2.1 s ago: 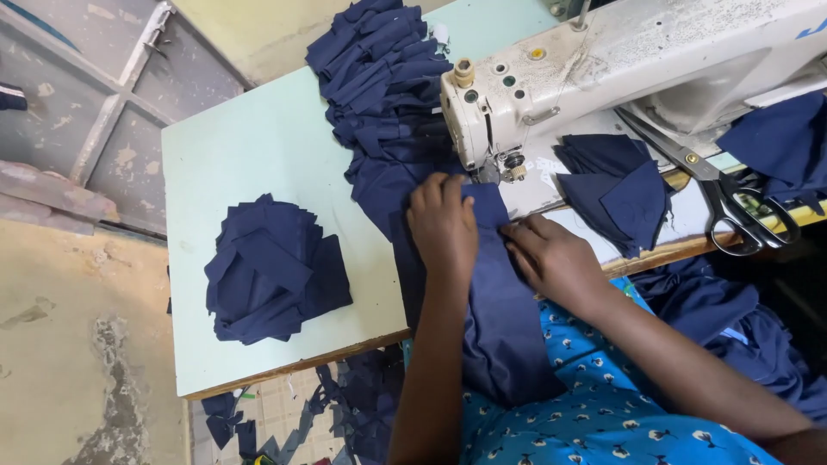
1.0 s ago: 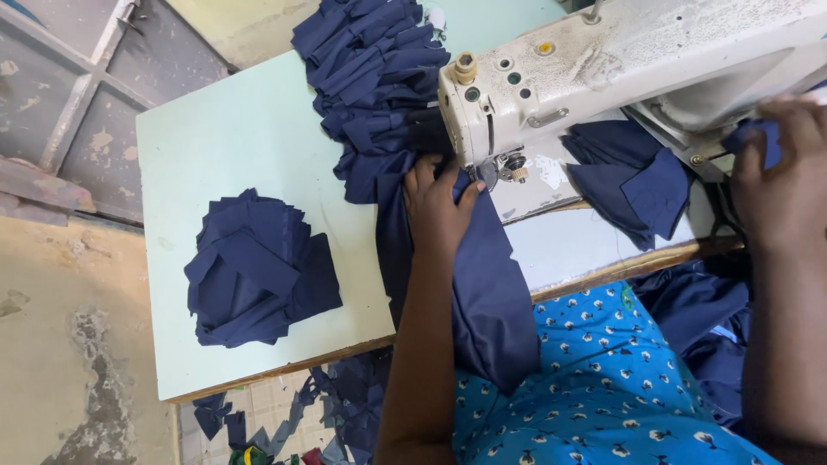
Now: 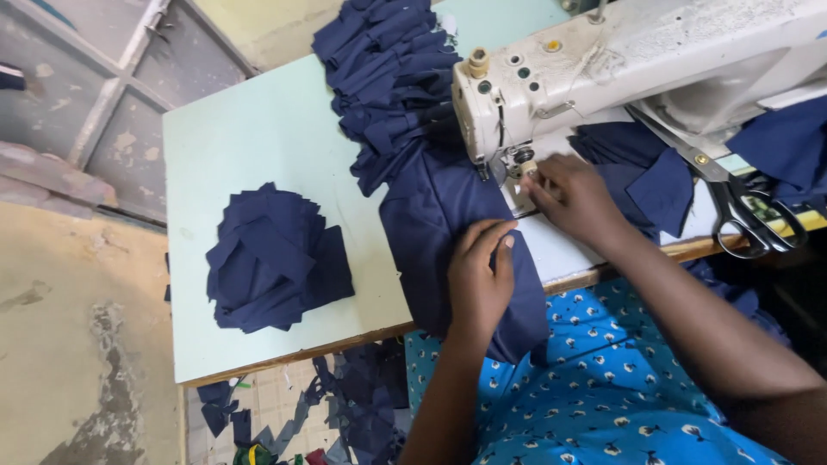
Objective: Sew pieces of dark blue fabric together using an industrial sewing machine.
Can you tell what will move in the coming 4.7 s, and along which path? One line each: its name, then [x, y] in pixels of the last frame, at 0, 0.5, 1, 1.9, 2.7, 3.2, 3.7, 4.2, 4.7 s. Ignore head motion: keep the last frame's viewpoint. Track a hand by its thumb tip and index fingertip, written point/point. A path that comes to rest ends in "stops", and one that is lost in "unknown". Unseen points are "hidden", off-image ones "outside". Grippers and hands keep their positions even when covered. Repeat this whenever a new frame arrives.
dark blue fabric panel: [459, 245] [455, 241] [452, 243] [453, 226] [450, 227] [448, 227] [436, 231] [440, 225] [432, 204]
triangular dark blue fabric piece: [662, 191] [662, 191] [662, 191] [662, 191] [687, 233] [543, 286] [502, 265] [507, 255] [485, 219]
small white label: [527, 185] [518, 243] [501, 231] [469, 169] hidden hidden hidden hidden hidden
left hand: [509, 240]/[517, 222] [507, 246]/[512, 246] [500, 229]/[491, 227] [467, 171]/[447, 145] [555, 294]/[556, 250] [519, 280]/[515, 277] [496, 262]/[499, 251] [515, 266]/[507, 245] [487, 223]/[482, 198]
right hand: [527, 187]/[535, 184] [523, 253]/[519, 245] [527, 271]/[524, 264] [497, 210]/[495, 192] [680, 235]/[656, 208] [559, 258]/[542, 256] [492, 229]/[488, 223] [527, 233]/[506, 221] [513, 212]/[490, 185]

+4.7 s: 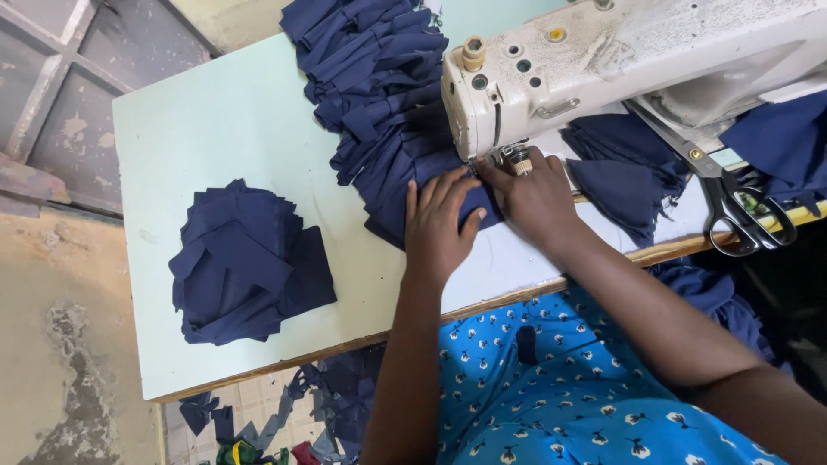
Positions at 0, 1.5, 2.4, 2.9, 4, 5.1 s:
dark blue fabric panel: [424, 191] [393, 151] stops
dark blue fabric panel: [233, 261] [233, 261] [549, 342] [484, 285] [469, 255] [485, 283]
triangular dark blue fabric piece: hidden [615, 220] [615, 220] [615, 220] [638, 213] [487, 209]
left hand: [482, 211]/[476, 184] [321, 166]/[320, 155] [514, 382]/[498, 345] [378, 247]/[400, 221] [609, 200]/[609, 198] [466, 198]/[456, 196]
right hand: [507, 198]/[483, 169] [530, 276]/[506, 262] [630, 234]/[630, 203] [494, 404]/[466, 406] [631, 208]/[627, 196] [514, 244]/[514, 235]

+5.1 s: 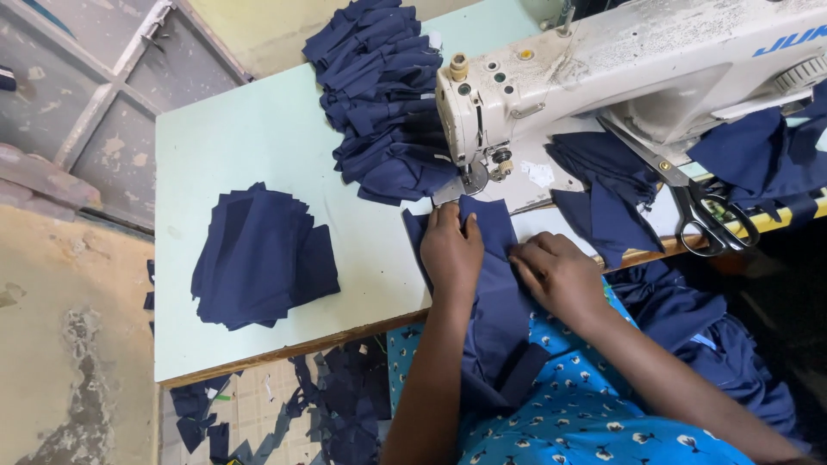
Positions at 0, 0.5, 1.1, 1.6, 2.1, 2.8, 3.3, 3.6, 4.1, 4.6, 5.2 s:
dark blue fabric panel: [485, 297] [489, 298] [478, 288] [475, 272] [470, 255] [461, 251] [458, 242] [457, 240] [451, 232] [446, 218] [446, 217]
triangular dark blue fabric piece: [486, 222] [480, 214] [466, 201] hidden hidden hidden hidden hidden hidden hidden hidden
triangular dark blue fabric piece: [620, 225] [620, 225] [620, 225] [620, 225] [620, 225] [620, 225] [620, 225] [620, 225] [620, 225] [624, 224] [546, 291]
small white label: hidden hidden hidden hidden hidden [531, 200] [501, 232] [503, 229] [471, 184] [456, 173] [456, 173]
sewing machine reverse lever: [752, 105] [752, 105] [751, 125] [758, 143] [756, 112] stops
left hand: [469, 218]/[459, 216] [513, 231]/[498, 202] [490, 222]/[472, 192] [491, 225]/[473, 193] [486, 204]/[458, 162] [477, 276]/[476, 257] [493, 236]/[483, 227] [496, 235]/[483, 226] [465, 189]/[448, 168] [463, 212]/[464, 193] [532, 281]/[532, 261]
right hand: [513, 260]/[513, 252] [513, 260]/[516, 252] [722, 151]/[741, 114] [718, 174]/[715, 153] [580, 188]/[578, 173] [543, 204]/[546, 208] [527, 243]/[513, 235] [518, 259]/[506, 240] [483, 216]/[480, 197] [629, 210]/[632, 198] [548, 268]/[532, 266]

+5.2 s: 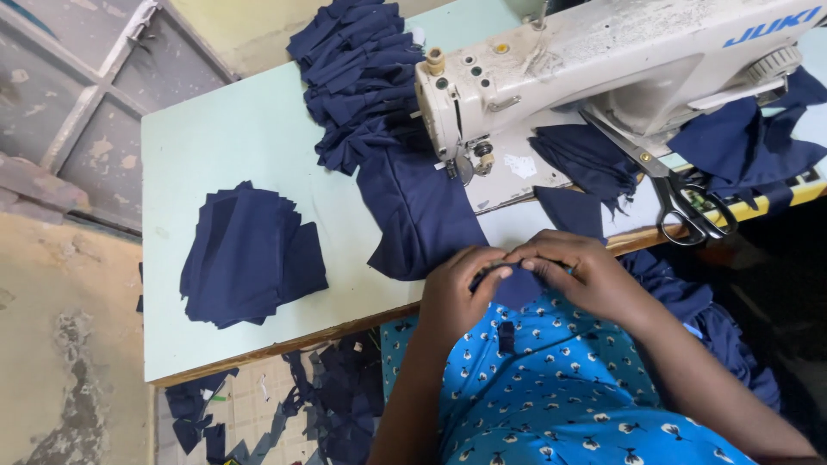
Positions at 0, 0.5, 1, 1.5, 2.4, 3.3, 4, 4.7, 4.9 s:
dark blue fabric panel: [420, 213] [414, 213] [414, 215] [416, 209] [416, 201] [378, 186] stops
dark blue fabric panel: [242, 254] [242, 254] [242, 254] [242, 254] [242, 254] [247, 255] [483, 301] [437, 287] [437, 287]
triangular dark blue fabric piece: [514, 284] [462, 245] [461, 236] [455, 215] [456, 197] hidden hidden hidden hidden
triangular dark blue fabric piece: [572, 212] [572, 212] [572, 212] [572, 212] [572, 212] [572, 212] [572, 212] [565, 235] [568, 263]
sewing machine reverse lever: [729, 94] [729, 94] [729, 94] [729, 94] [754, 124] hidden [719, 100] stops
left hand: [509, 275]/[509, 255] [452, 252]/[441, 248] [470, 245]/[467, 223] [468, 224]/[459, 200] [464, 209]/[455, 172] [297, 257]/[299, 249] [388, 241]/[409, 222] [552, 277]/[570, 240] [552, 267]/[549, 265]
right hand: [522, 261]/[507, 260] [468, 211]/[460, 206] [484, 205]/[474, 197] [482, 207]/[465, 182] [725, 167]/[711, 140] [507, 275]/[494, 251] [565, 395]/[561, 366] [576, 273]/[572, 255] [572, 272]/[577, 252]

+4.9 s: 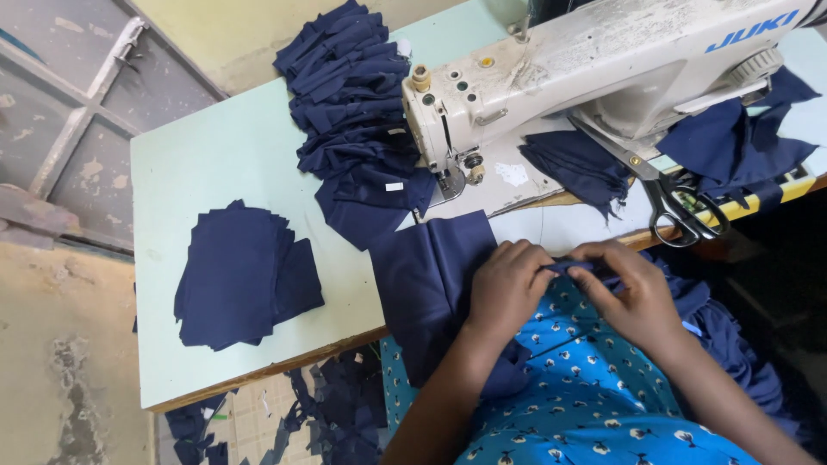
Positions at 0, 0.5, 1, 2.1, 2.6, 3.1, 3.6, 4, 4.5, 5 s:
dark blue fabric panel: [437, 294] [437, 294] [451, 297] [440, 290] [433, 281] [444, 280] [425, 269] stops
triangular dark blue fabric piece: [566, 266] [521, 268] [467, 229] [466, 230] hidden hidden hidden hidden hidden hidden
small white label: hidden hidden hidden hidden hidden hidden hidden hidden [505, 211] [477, 238]
sewing machine reverse lever: [716, 96] [716, 96] [716, 96] [716, 96] [701, 119] [706, 112] [702, 106] stops
left hand: [551, 271]/[547, 269] [505, 246]/[492, 267] [451, 232]/[449, 244] [487, 239]/[470, 212] [460, 220]/[447, 193] [465, 223]/[445, 192] [470, 241]/[455, 205] [488, 262]/[471, 227] [478, 248]/[471, 227] [472, 241]/[470, 240]
right hand: [571, 276]/[574, 256] [560, 244]/[566, 240] [476, 276]/[478, 258] [505, 262]/[506, 256] [685, 131]/[691, 116] [692, 137]/[690, 110] [546, 190]/[536, 175] [531, 195]/[530, 181] [513, 212]/[508, 207] [508, 217]/[503, 210]

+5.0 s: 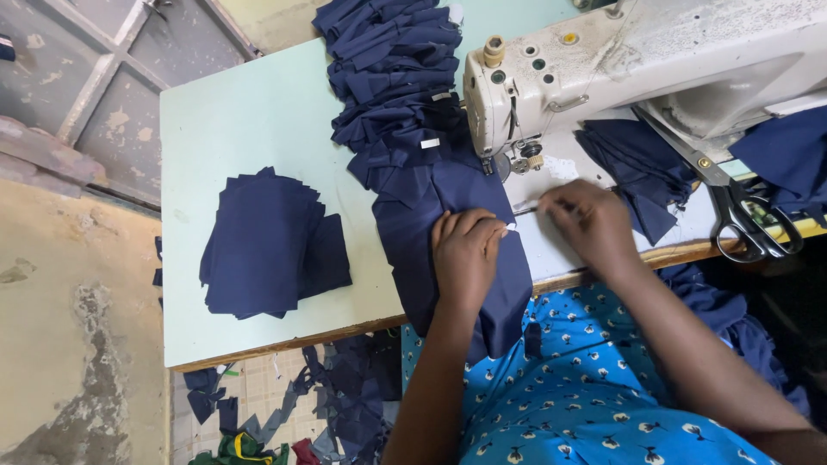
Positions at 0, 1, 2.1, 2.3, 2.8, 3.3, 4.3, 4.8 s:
dark blue fabric panel: [448, 252] [448, 248] [451, 246] [449, 245] [447, 227] [437, 220] [449, 224] [444, 226]
triangular dark blue fabric piece: hidden hidden [646, 204] [646, 204] [646, 204] [641, 209] [532, 280] [504, 256]
small white label: [510, 227] [513, 244] [510, 230] [506, 230] [484, 175] hidden hidden hidden
left hand: [505, 230]/[503, 228] [501, 246]/[513, 239] [501, 230]/[495, 232] [500, 233]/[490, 220] [478, 176]/[460, 147] [511, 242]/[514, 202] [504, 297]/[499, 261] [489, 269]/[471, 256]
right hand: [547, 208]/[542, 200] [519, 247]/[515, 239] [522, 249]/[518, 234] [517, 258]/[513, 233] [497, 204]/[493, 180] [639, 238]/[641, 215] [566, 245]/[558, 240] [503, 218]/[500, 211]

